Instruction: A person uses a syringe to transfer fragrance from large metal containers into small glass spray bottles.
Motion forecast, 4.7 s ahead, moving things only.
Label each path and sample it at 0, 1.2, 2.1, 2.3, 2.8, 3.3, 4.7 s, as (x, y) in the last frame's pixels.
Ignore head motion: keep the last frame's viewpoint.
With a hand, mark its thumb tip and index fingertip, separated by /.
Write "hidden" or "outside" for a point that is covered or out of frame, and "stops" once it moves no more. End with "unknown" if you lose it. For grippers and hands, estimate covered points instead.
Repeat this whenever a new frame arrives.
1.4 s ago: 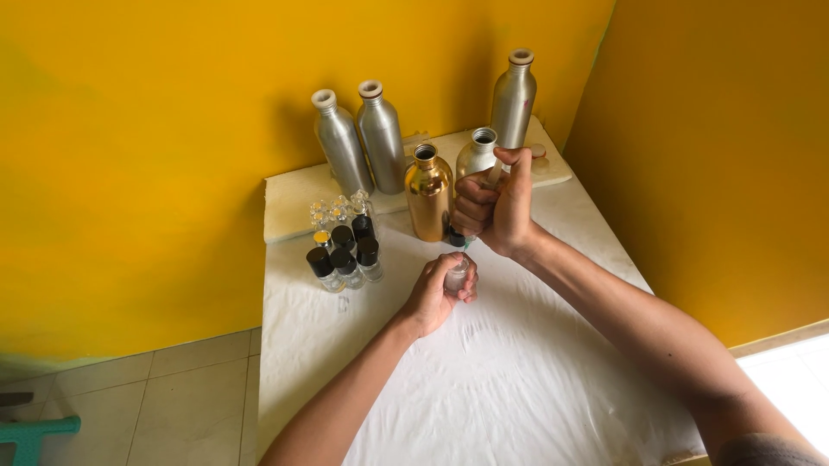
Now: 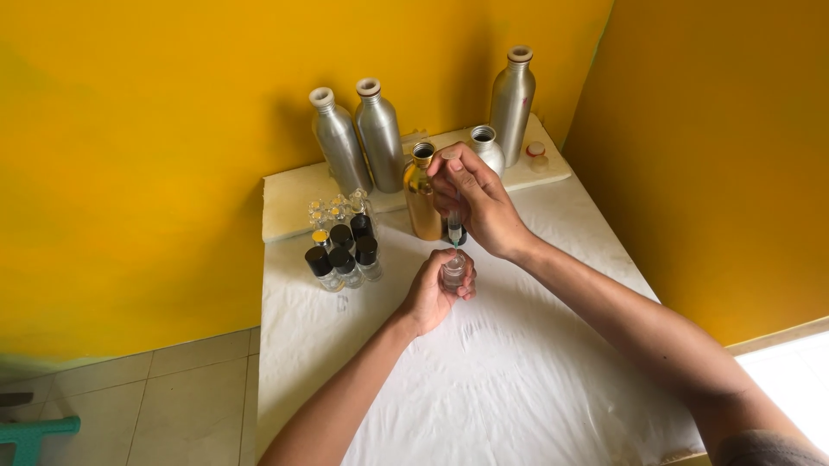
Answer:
clear plastic syringe: (453, 203) (455, 204) (457, 174) (479, 86) (446, 94) (426, 121) (421, 133)
right hand: (454, 162)/(429, 172) (459, 159)/(432, 159) (465, 122)/(436, 130) (502, 39)/(468, 30) (464, 61)/(449, 62) (431, 115)/(417, 105) (426, 87)/(399, 95)

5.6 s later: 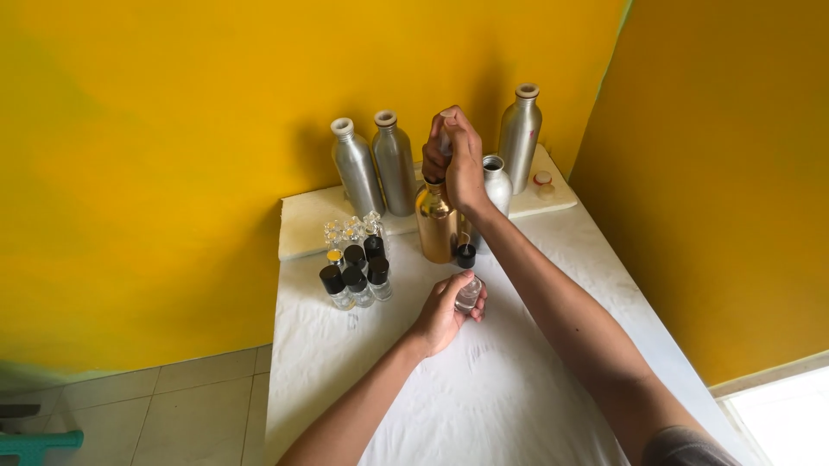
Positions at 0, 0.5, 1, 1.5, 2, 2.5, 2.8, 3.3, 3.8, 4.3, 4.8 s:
clear plastic syringe: (442, 155) (444, 148) (434, 160) (434, 160) (434, 159) (434, 157) (434, 158) (436, 158) (445, 142) (446, 135) (456, 134)
right hand: (448, 118)/(434, 132) (446, 122)/(433, 127) (434, 132)/(414, 137) (434, 124)/(416, 133) (435, 121)/(414, 132) (434, 122)/(415, 132) (436, 122)/(417, 131) (439, 122)/(417, 130) (446, 137)/(439, 116) (444, 114)/(426, 99) (469, 104)/(444, 88)

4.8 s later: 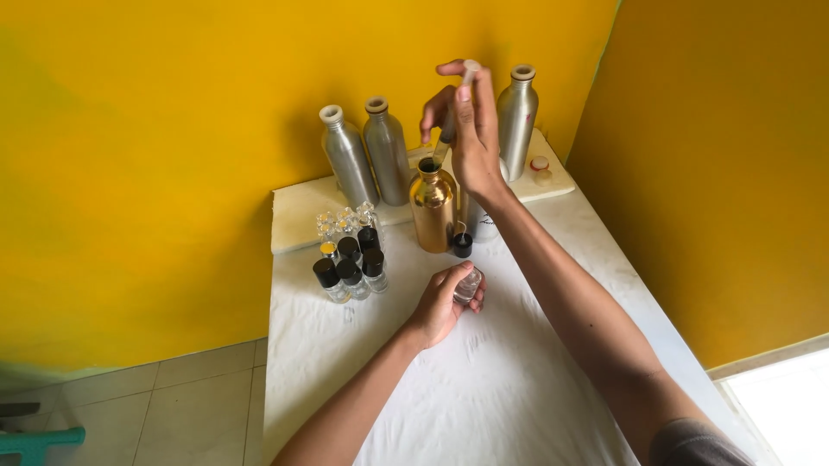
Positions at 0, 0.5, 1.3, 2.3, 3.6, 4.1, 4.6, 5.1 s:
clear plastic syringe: (452, 119) (532, 100) (514, 104) (489, 208) (495, 217) (494, 222) stops
right hand: (465, 87)/(439, 70) (552, 89)/(539, 56) (542, 87)/(497, 86) (517, 181)/(483, 220) (528, 164)/(508, 224) (517, 171)/(511, 219) (512, 175)/(510, 218) (508, 178)/(507, 218)

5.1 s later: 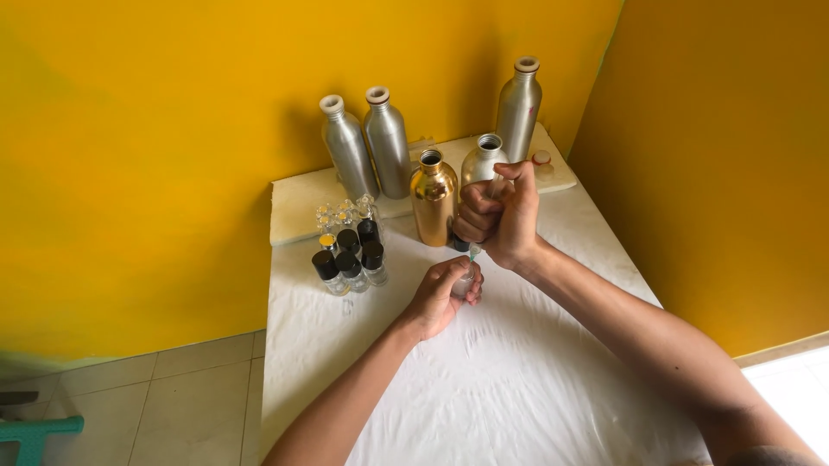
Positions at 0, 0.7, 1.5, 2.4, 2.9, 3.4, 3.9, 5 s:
clear plastic syringe: (488, 214) (486, 202) (485, 194) (482, 207) (481, 207) (477, 218) (479, 214) (469, 200)
right hand: (504, 163)/(503, 204) (509, 163)/(493, 190) (494, 171)/(478, 171) (504, 166)/(476, 169) (495, 163)/(475, 165) (489, 179)/(464, 182) (494, 173)/(469, 176) (500, 151)/(457, 203)

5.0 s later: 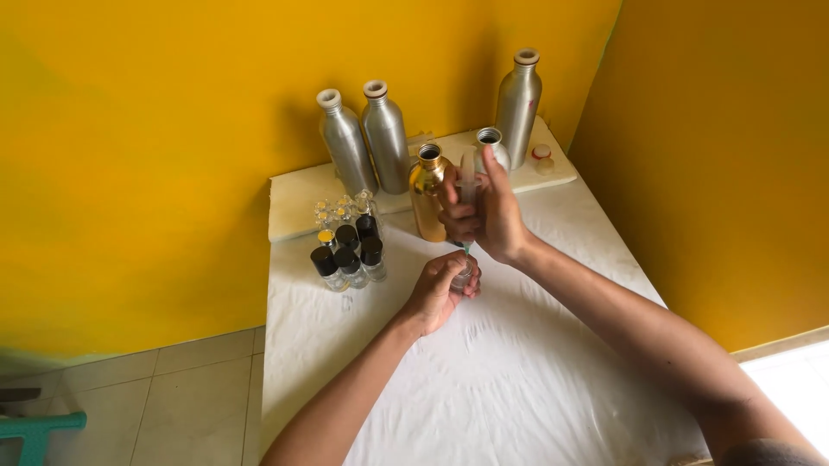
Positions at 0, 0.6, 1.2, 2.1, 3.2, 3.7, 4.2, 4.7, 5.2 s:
clear plastic syringe: (466, 197) (487, 199) (487, 205) (467, 199) (466, 202) (468, 200) (466, 202) (465, 203) (474, 195)
right hand: (498, 147)/(455, 200) (520, 143)/(501, 204) (509, 150)/(502, 200) (473, 166)/(446, 165) (474, 158)/(444, 159) (478, 155)/(448, 157) (473, 158)/(443, 162) (471, 160)/(441, 163) (486, 153)/(460, 147)

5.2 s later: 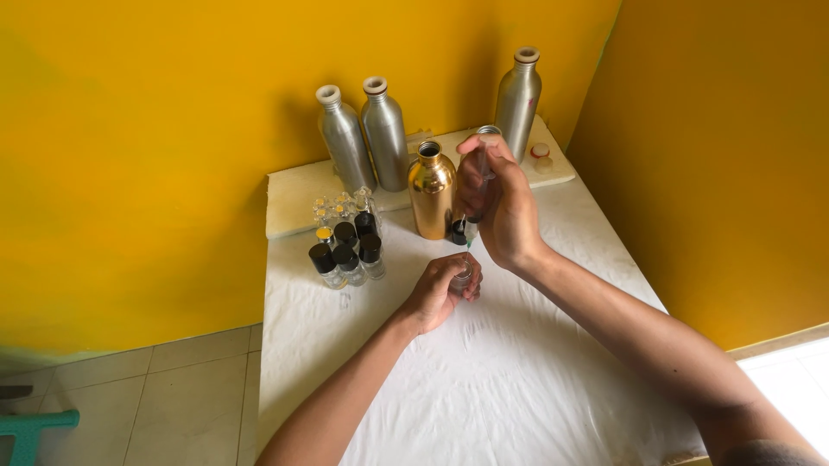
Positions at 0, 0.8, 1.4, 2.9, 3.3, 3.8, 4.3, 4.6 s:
clear plastic syringe: (477, 193) (440, 80) (430, 118) stops
left hand: (470, 262)/(472, 277) (467, 260)/(474, 274) (458, 247)/(473, 266) stops
right hand: (490, 151)/(463, 144) (447, 62)/(430, 56) (434, 78)/(410, 88) (431, 78)/(412, 95) (431, 77)/(409, 86) stops

